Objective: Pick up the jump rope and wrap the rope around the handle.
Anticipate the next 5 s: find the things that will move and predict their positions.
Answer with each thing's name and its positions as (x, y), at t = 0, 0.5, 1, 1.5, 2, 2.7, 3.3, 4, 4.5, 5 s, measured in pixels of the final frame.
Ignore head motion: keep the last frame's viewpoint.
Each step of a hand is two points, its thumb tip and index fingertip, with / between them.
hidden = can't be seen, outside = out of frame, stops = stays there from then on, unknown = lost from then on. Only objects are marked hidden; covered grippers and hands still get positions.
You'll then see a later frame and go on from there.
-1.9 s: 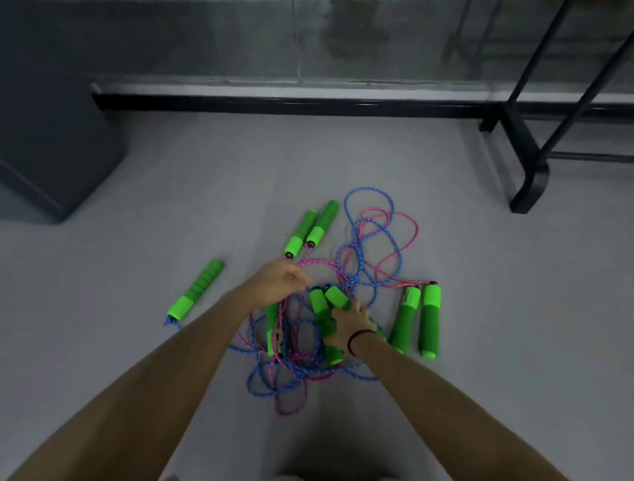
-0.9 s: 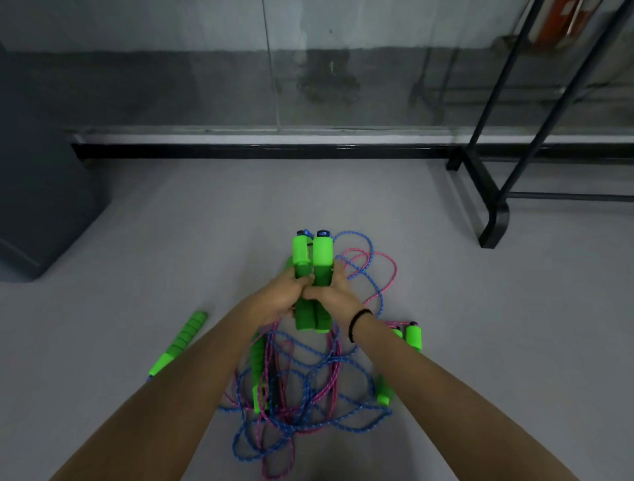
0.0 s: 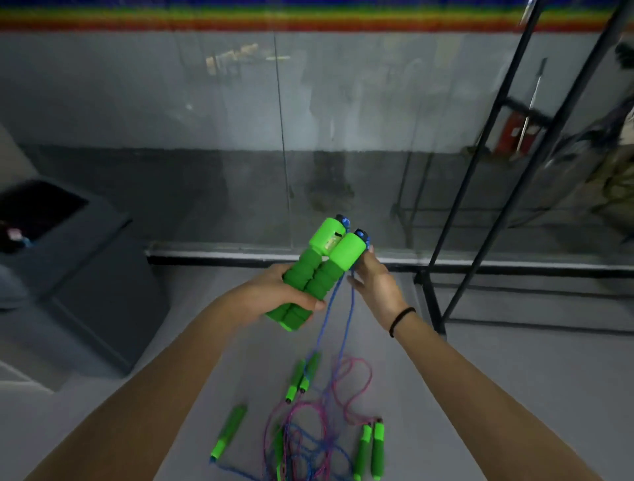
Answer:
blue jump rope with green handles: (320, 273) outside outside outside outside outside outside outside outside outside
left hand: (320, 314)/(321, 292) outside (277, 16)/outside outside outside outside outside outside outside outside
right hand: (359, 250)/(344, 245) (351, 34)/(325, 62) (298, 7)/(316, 47) outside outside outside unknown

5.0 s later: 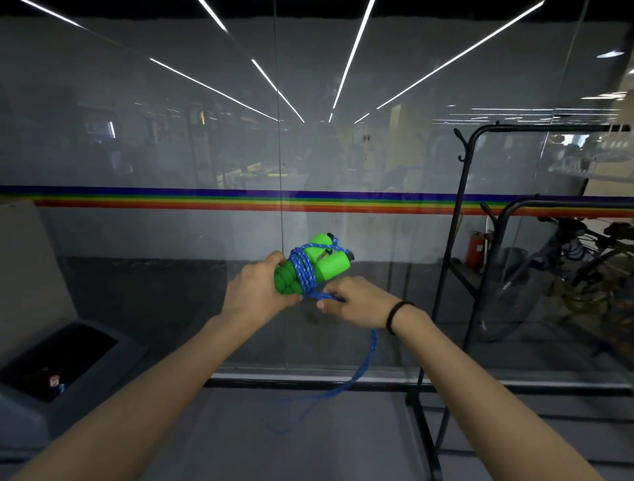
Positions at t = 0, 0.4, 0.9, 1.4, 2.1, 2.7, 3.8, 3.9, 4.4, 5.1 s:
blue jump rope with green handles: (307, 268) (303, 336) (293, 266) (304, 340) (309, 267) (313, 330) (305, 269) (308, 267) (304, 264) (298, 267)
left hand: (304, 296)/(287, 270) (282, 338)/(293, 310) (306, 294)/(293, 283) (284, 335)/(295, 315) (314, 298)/(307, 281) (297, 325)/(299, 308) (326, 290)/(313, 295) (329, 288)/(310, 282) (324, 284)/(304, 267) (318, 292)/(293, 271)
right hand: (316, 303)/(331, 311) (295, 312)/(305, 304) (319, 294)/(321, 318) (298, 319)/(309, 315) (329, 286)/(331, 311) (302, 321)/(318, 325) (328, 296)/(330, 286) (329, 287)/(333, 274) (331, 269)/(325, 255) (309, 282)/(312, 272)

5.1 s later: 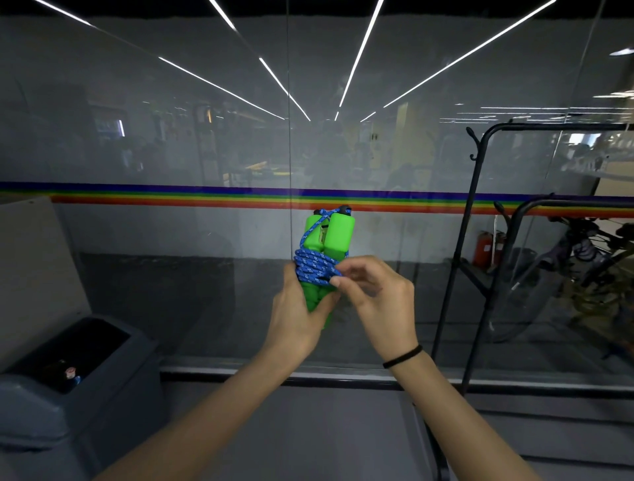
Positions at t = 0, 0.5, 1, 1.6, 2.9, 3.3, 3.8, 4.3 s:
blue jump rope with green handles: (320, 263) (320, 270) (322, 272) (321, 276) (332, 285) (333, 290) (339, 285) (336, 306)
left hand: (340, 287)/(314, 266) (334, 299)/(310, 267) (323, 298)/(299, 257) (326, 302)/(301, 264) (346, 314)/(323, 293) (344, 320)/(325, 297) (357, 318)/(330, 291) (357, 329)/(354, 328)
right hand: (332, 277)/(335, 267) (328, 278)/(330, 274) (326, 287)/(330, 272) (328, 283)/(333, 284) (343, 289)/(353, 290) (343, 290)/(345, 284) (351, 279)/(353, 283) (372, 264)/(373, 267)

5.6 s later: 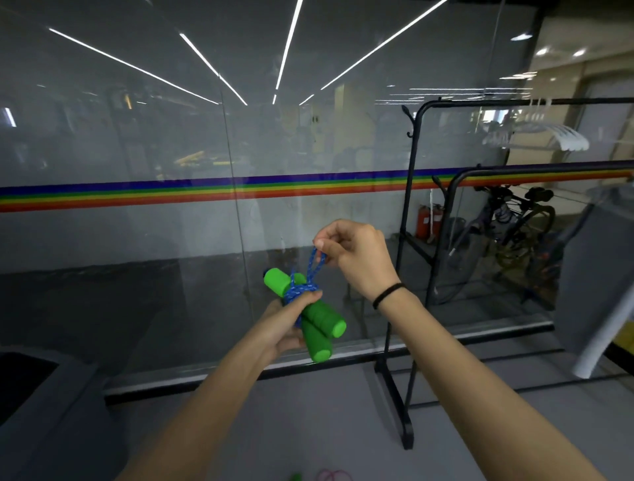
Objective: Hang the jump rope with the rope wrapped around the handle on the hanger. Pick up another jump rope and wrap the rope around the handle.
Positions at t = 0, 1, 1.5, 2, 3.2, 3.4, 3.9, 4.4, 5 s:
blue jump rope with green handles: (303, 300) (403, 199) (384, 166) (391, 141) (402, 164) stops
left hand: (322, 293)/(320, 301) (393, 183)/(396, 182) (383, 146)/(385, 145) (394, 123)/(395, 121) (372, 168)/(372, 168) (353, 191)/(355, 190) (276, 239)/(278, 237) (235, 343)/(237, 341) outside
right hand: (320, 240)/(318, 245) (397, 164)/(396, 165) (388, 137)/(388, 136) (403, 115)/(402, 117) (382, 173)/(379, 171) (370, 192)/(368, 190) (303, 229)/(302, 229) (260, 343)/(254, 344) outside

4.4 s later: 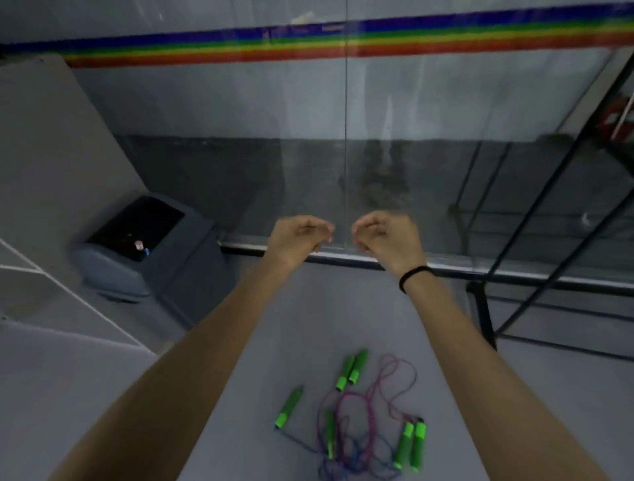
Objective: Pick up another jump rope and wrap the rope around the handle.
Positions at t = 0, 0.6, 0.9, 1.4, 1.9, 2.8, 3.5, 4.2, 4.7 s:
pink jump rope with green handles: (410, 442) (410, 442) (406, 445) (389, 419) (426, 295) (512, 8) (490, 112) (459, 116) outside
left hand: (330, 229)/(332, 227) (357, 396)/(358, 392) (350, 406)/(353, 404) (364, 401)/(366, 398) (431, 304)/(437, 298) (524, 114)/(520, 92) (425, 179)/(447, 133) (419, 161)/(420, 127) (448, 82)/(427, 29)
right hand: (360, 235)/(353, 234) (385, 405)/(382, 407) (400, 438)/(409, 434) (379, 424)/(394, 416) (392, 323)/(412, 294) (496, 118)/(466, 177) (494, 84)/(506, 82) (450, 97)/(477, 87) (462, 71)/(470, 117)

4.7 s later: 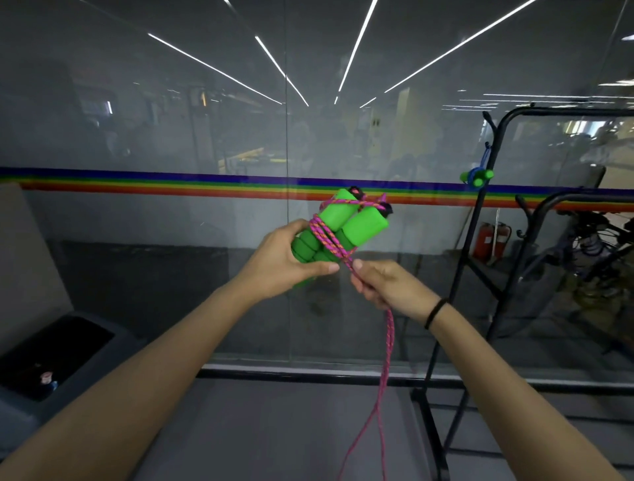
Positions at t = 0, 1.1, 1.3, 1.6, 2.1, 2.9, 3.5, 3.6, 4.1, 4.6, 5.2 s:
pink jump rope with green handles: (333, 235) (341, 254) (319, 241) (331, 290) (341, 261) (340, 338) (350, 265) (347, 264) (362, 341) (350, 264) (333, 256)
left hand: (340, 271)/(328, 237) (346, 287)/(338, 258) (334, 267)/(302, 239) (315, 303)/(328, 261) (338, 297)/(341, 263) (317, 355)/(336, 315) (361, 293)/(337, 273) (360, 289)/(326, 263) (348, 355)/(365, 304) (359, 296)/(336, 267) (351, 269)/(319, 259)
right hand: (351, 260)/(357, 290) (353, 263)/(357, 282) (340, 284)/(351, 305) (327, 288)/(339, 286) (352, 260)/(363, 277) (334, 306)/(344, 304) (360, 273)/(366, 297) (359, 279)/(360, 304) (356, 297)/(358, 302) (363, 276)/(366, 278) (367, 261)/(369, 263)

